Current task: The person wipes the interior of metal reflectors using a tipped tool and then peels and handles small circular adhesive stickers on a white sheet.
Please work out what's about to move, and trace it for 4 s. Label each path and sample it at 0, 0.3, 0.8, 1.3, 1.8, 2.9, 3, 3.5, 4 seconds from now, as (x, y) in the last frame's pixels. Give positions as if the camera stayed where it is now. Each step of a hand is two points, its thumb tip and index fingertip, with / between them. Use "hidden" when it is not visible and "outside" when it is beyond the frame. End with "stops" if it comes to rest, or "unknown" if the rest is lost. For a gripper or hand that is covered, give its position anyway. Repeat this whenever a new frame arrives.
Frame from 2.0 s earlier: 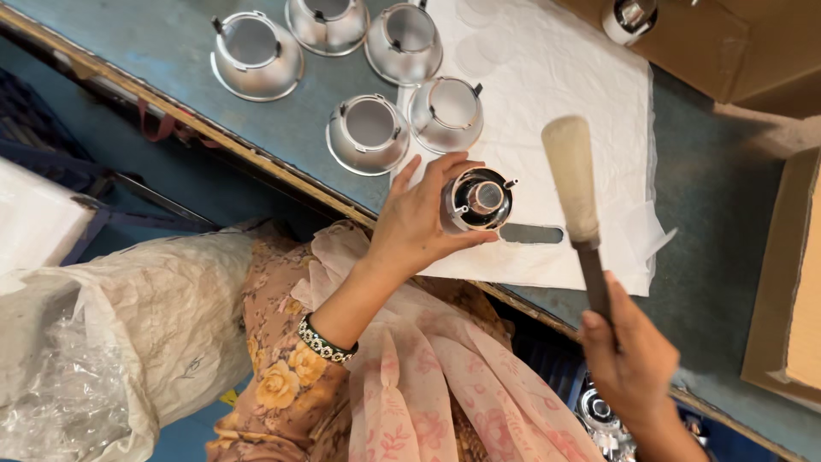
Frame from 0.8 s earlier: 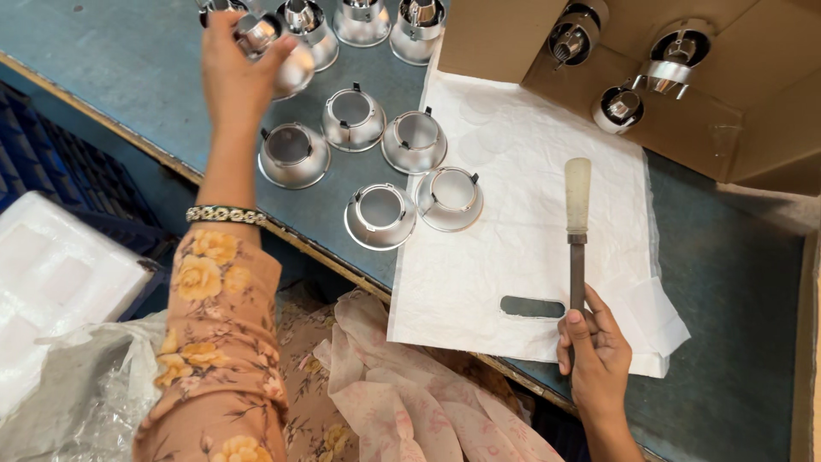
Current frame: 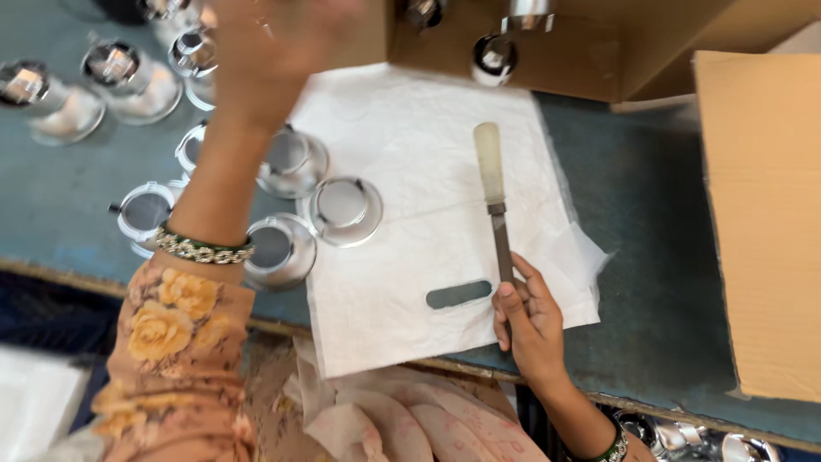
metal file with cream handle: (496, 212) (513, 215) (532, 219) (560, 222) (562, 226) (558, 236) (556, 236) (538, 244) (561, 273)
silver reflector cup: (345, 210) (366, 206) (432, 247) (450, 244) (450, 244) (449, 249) (450, 247) (462, 256) (460, 258)
black and chrome insert: (494, 59) (494, 59) (494, 59) (514, 59) (453, 223) (450, 229) (450, 229) (460, 243) (459, 247)
right hand: (505, 286)/(505, 255) (515, 288)/(513, 257) (539, 298)/(535, 265) (556, 294)/(557, 266) (560, 299)/(563, 269) (554, 309)/(561, 279) (554, 309)/(562, 281) (547, 317)/(553, 284) (560, 361)/(573, 316)

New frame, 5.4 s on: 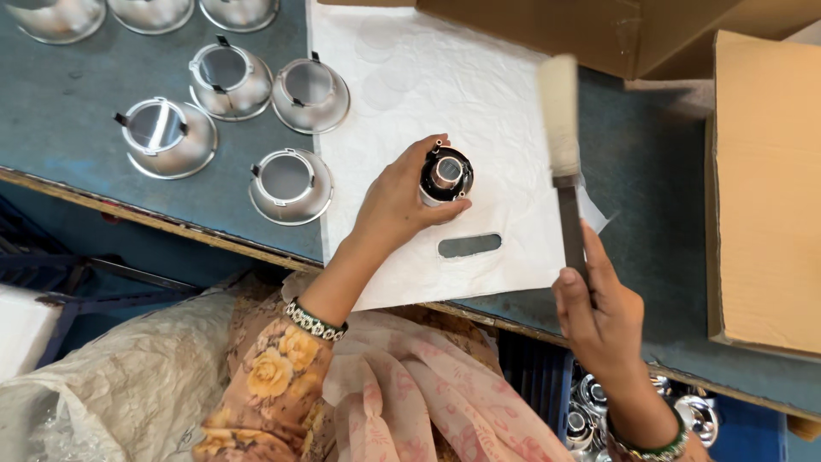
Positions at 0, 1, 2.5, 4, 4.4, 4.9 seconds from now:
metal file with cream handle: (566, 182) (518, 187) (529, 163) (526, 169) (525, 168) (527, 160)
silver reflector cup: (440, 190) (439, 198) (151, 40) (162, 17) stops
black and chrome insert: (446, 173) (443, 182) outside outside stops
stacked pair of chrome inserts: hidden hidden outside outside (461, 68) (461, 68)
left hand: (468, 206)/(440, 138) (461, 219)/(435, 151) (162, 30)/outside (561, 34)/outside (485, 12)/outside outside
right hand: (560, 275)/(573, 228) (539, 267)/(543, 224) (526, 235)/(517, 213) (529, 229)/(512, 217) (527, 231)/(512, 217) (530, 223)/(516, 211)

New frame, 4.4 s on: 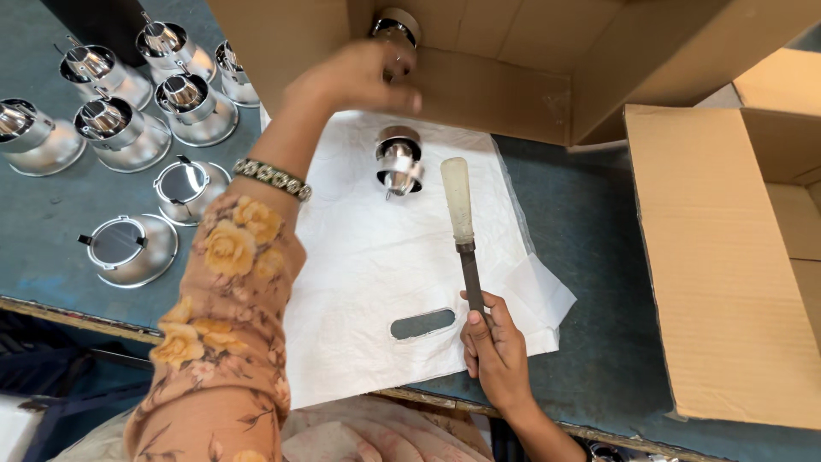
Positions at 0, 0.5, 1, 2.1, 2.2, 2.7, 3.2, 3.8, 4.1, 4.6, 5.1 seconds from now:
metal file with cream handle: (466, 249) (469, 240) (487, 226) (506, 240) (509, 241) (513, 239) (505, 240) (501, 241) (496, 242) stops
silver reflector cup: (243, 278) (243, 278) (243, 278) (244, 283) (246, 283) (309, 306) (363, 337) stops
black and chrome insert: (394, 54) (399, 70) (406, 93) (374, 218) (374, 218) (374, 218) (374, 218) (332, 237) (293, 292) (311, 314) (367, 326)
black and chrome insert: (395, 27) (402, 71) (411, 130) (372, 243) stops
left hand: (411, 116)/(408, 72) (406, 49)/(419, 15) (413, 152)/(389, 68) (270, 307)/(184, 261) (270, 303)/(191, 259) (324, 322)/(283, 283) (372, 270)/(327, 208) (361, 263)/(318, 207) (329, 311)/(278, 259) (339, 349)/(305, 280) (381, 364)/(373, 293)
right hand: (472, 312)/(462, 296) (476, 303)/(466, 288) (483, 301)/(477, 285) (495, 306)/(489, 292) (498, 307)/(492, 293) (501, 307)/(496, 291) (496, 307)/(490, 292) (492, 311)/(487, 294) (490, 313)/(486, 296) stops

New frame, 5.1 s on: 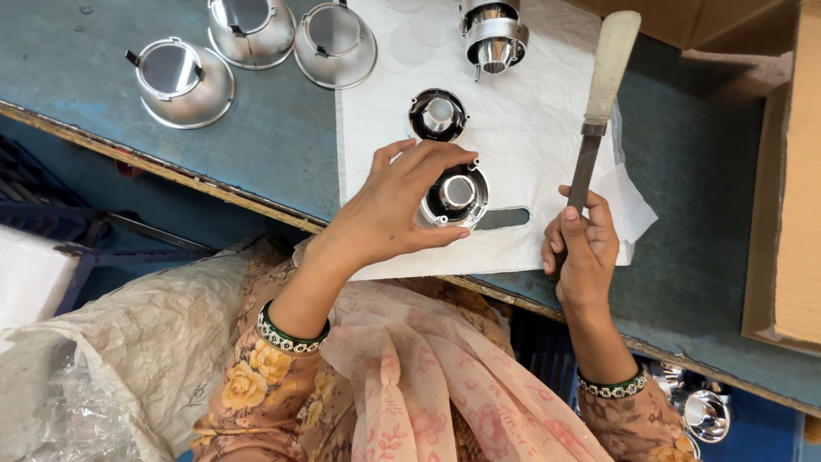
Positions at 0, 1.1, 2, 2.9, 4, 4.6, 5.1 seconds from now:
metal file with cream handle: (594, 130) (588, 135) (563, 206) (589, 215) (562, 214) (494, 181) (487, 244)
silver reflector cup: (454, 205) (453, 201) (455, 203) (457, 206) (407, 201) (414, 200) (425, 219)
black and chrome insert: (455, 194) (455, 192) (458, 194) (461, 196) (408, 191) (417, 190) (428, 202)
left hand: (463, 237)/(471, 156) (468, 236)/(474, 166) (473, 239)/(468, 151) (487, 231)/(443, 161) (441, 226)/(390, 119) (445, 224)/(398, 126) (475, 265)/(388, 192)
right hand: (568, 207)/(561, 192) (564, 209)/(558, 196) (588, 256)/(589, 231) (579, 302)/(590, 266) (566, 299)/(566, 254) (529, 258)/(529, 214) (498, 320)/(500, 275)

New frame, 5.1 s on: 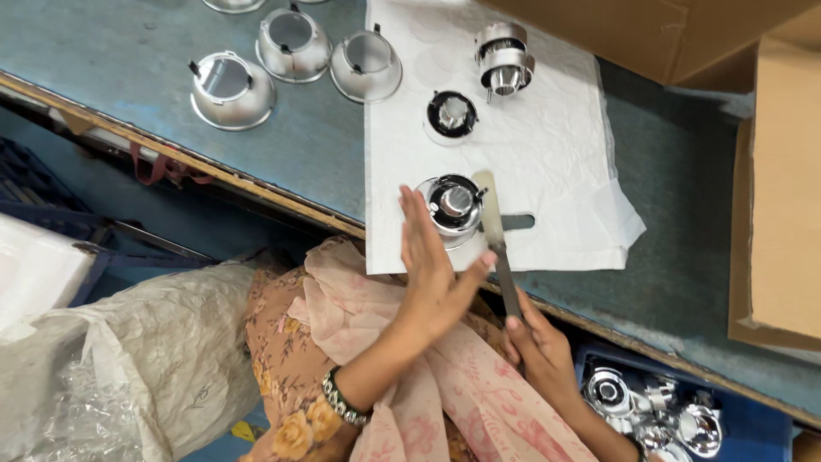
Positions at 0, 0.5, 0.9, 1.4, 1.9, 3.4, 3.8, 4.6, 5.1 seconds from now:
metal file with cream handle: (498, 249) (503, 225) (509, 229) (532, 211) (494, 254) (542, 147) stops
silver reflector cup: (449, 218) (447, 208) (456, 214) (444, 219) (420, 199) (166, 5) (167, 26) stops
silver reflector cup: (232, 90) (232, 90) (232, 90) (232, 90) (232, 90) (232, 90) (232, 90) (447, 187) (462, 180)
black and chrome insert: (454, 201) (450, 195) (459, 203) (455, 198) (424, 185) outside outside stops
left hand: (495, 259)/(417, 193) (474, 238)/(432, 159) (483, 235)/(449, 169) (443, 229)/(448, 133) (451, 224)/(396, 128) (176, 15)/outside (215, 48)/(90, 2) (478, 208)/(439, 138) (483, 193)/(447, 126)
right hand: (509, 319)/(509, 279) (533, 295)/(531, 253) (532, 299)/(534, 258) (539, 291)/(543, 251) (520, 325)/(515, 282) (540, 218)/(544, 187) stops

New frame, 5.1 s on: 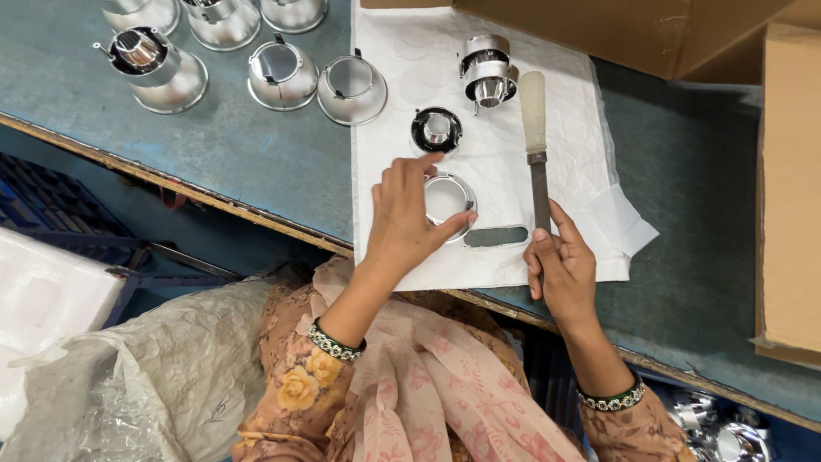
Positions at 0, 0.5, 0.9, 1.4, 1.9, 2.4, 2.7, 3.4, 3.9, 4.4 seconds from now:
metal file with cream handle: (536, 159) (538, 160) (537, 163) (533, 163) (536, 163) (535, 168) (588, 200) (498, 240) (522, 186) (530, 222)
silver reflector cup: (444, 205) (448, 209) (448, 209) (448, 209) (456, 205) (456, 206) (453, 202) (432, 187) (457, 198) (463, 201)
black and chrome insert: (436, 131) (443, 128) (428, 140) (457, 198) (460, 196) (461, 195) (458, 192) (433, 173) (466, 176) (467, 191)
left hand: (472, 213)/(431, 150) (461, 158)/(443, 91) (425, 178)/(442, 102) (466, 242)/(475, 150) (469, 234)/(477, 167) (475, 230)/(468, 163) (482, 224)/(450, 151) (483, 236)/(404, 175) (458, 227)/(476, 134) (489, 226)/(455, 161)
right hand: (535, 230)/(542, 199) (536, 231)/(542, 200) (537, 234)/(544, 203) (536, 232)/(541, 202) (537, 232)/(544, 202) (536, 240)/(544, 207) (567, 286)/(575, 241) (514, 320)/(515, 278) (533, 269)/(533, 229) (541, 282)/(549, 237)

